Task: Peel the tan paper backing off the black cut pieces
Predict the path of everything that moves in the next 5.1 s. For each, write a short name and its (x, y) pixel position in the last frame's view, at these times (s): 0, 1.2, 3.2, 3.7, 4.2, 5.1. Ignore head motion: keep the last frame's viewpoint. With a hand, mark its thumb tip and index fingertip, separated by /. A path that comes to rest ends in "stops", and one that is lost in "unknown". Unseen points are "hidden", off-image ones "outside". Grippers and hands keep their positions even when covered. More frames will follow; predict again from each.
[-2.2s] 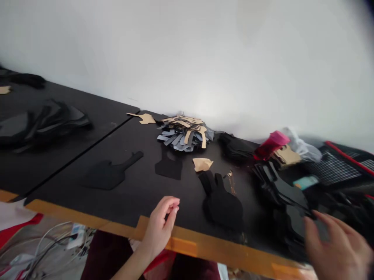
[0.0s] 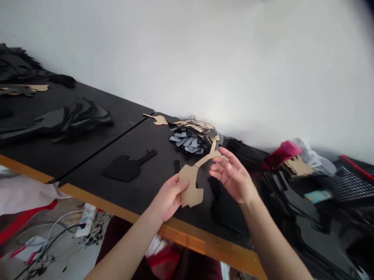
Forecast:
grey-faced adhesive cut piece: (192, 185) (181, 205) hidden (221, 188) (188, 174) (162, 193)
tan paper backing: (191, 185) hidden (236, 162) stops
left hand: (192, 182)/(193, 175) (171, 224)/(173, 222) (239, 172)/(237, 167) (130, 180)/(132, 171) (131, 173)/(132, 174) (150, 191)/(150, 180)
right hand: (223, 169)/(218, 158) (181, 234)/(173, 220) unknown

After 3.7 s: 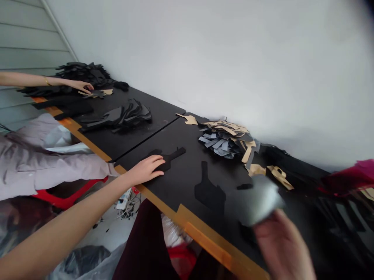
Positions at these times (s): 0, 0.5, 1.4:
grey-faced adhesive cut piece: (257, 201) (216, 177) (189, 189)
left hand: (162, 171)/(164, 163) (165, 165)/(165, 166) (179, 185)/(179, 174)
right hand: (262, 200)/(249, 192) (230, 180)/(230, 179) (204, 196)/(201, 192)

